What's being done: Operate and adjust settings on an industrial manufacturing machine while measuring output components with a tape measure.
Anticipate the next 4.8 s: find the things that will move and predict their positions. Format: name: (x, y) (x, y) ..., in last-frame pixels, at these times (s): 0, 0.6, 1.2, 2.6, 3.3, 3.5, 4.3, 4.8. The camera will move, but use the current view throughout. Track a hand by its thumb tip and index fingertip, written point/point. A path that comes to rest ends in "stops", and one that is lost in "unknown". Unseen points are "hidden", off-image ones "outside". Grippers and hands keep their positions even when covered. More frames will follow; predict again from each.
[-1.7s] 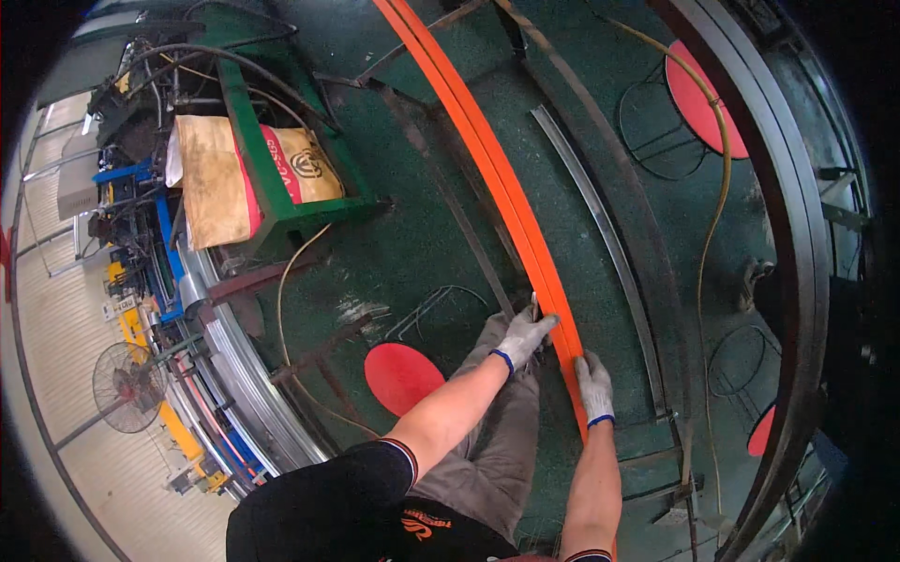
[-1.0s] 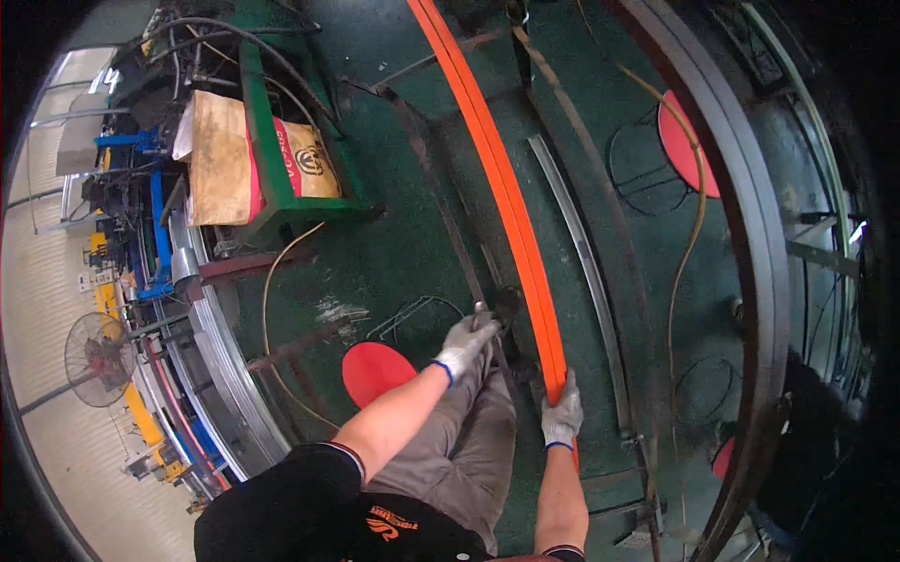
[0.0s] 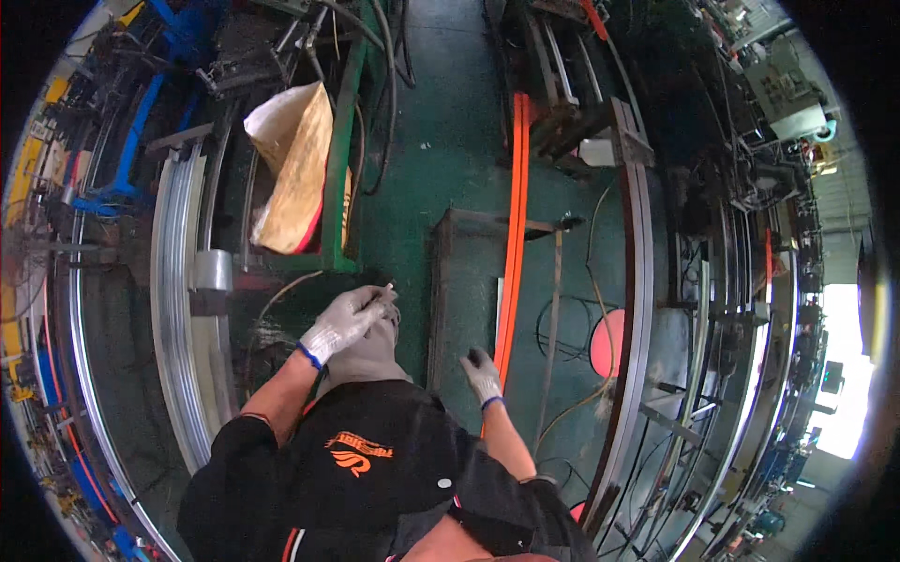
silver open-end wrench: (380, 296) (325, 101) outside outside outside outside outside outside
left hand: (384, 306)/(389, 300) (334, 96)/(340, 103) outside outside outside outside outside outside
right hand: (463, 359)/(475, 350) (465, 133)/(466, 131) outside outside outside outside outside outside

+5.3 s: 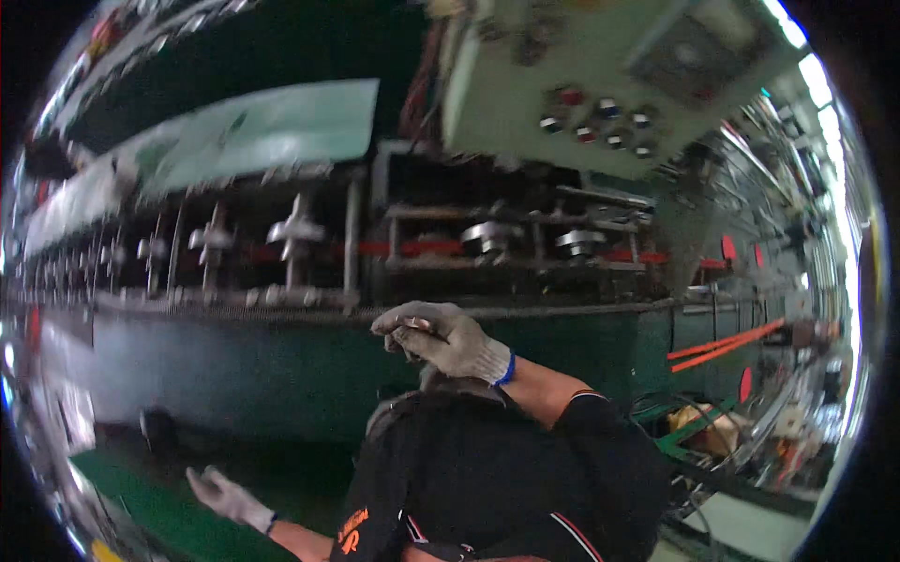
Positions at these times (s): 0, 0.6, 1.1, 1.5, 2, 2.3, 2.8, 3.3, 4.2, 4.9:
silver open-end wrench: (418, 329) (689, 135) (700, 119) (696, 131) (673, 85) (669, 81) stops
left hand: (204, 473)/(189, 469) (266, 262)/(266, 255) (261, 265)/(260, 259) (258, 267)/(257, 261) stops
right hand: (402, 335)/(382, 326) (672, 119)/(701, 100) (671, 93)/(712, 82) (670, 106)/(706, 95) (653, 63)/(685, 52) (648, 67)/(682, 56) (642, 66)/(676, 52) (637, 74)/(679, 52) (654, 69)/(681, 51) (652, 73)/(680, 53)

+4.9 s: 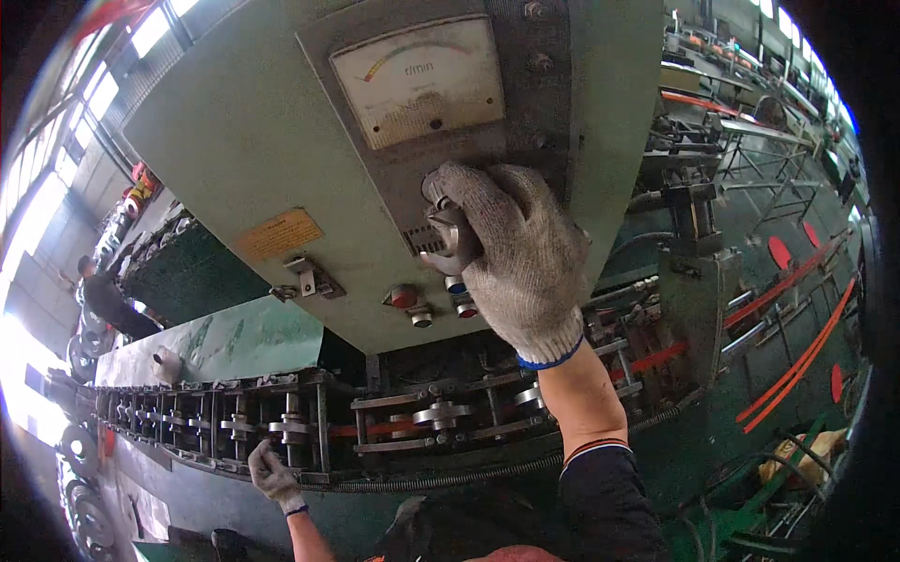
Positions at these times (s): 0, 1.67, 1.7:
silver open-end wrench: (450, 236) (608, 312) (601, 317)
round ribbed speed control knob: (436, 187) (499, 165) (499, 165)
right hand: (450, 228)/(444, 182) (544, 288)/(564, 254) (541, 300)/(558, 265)

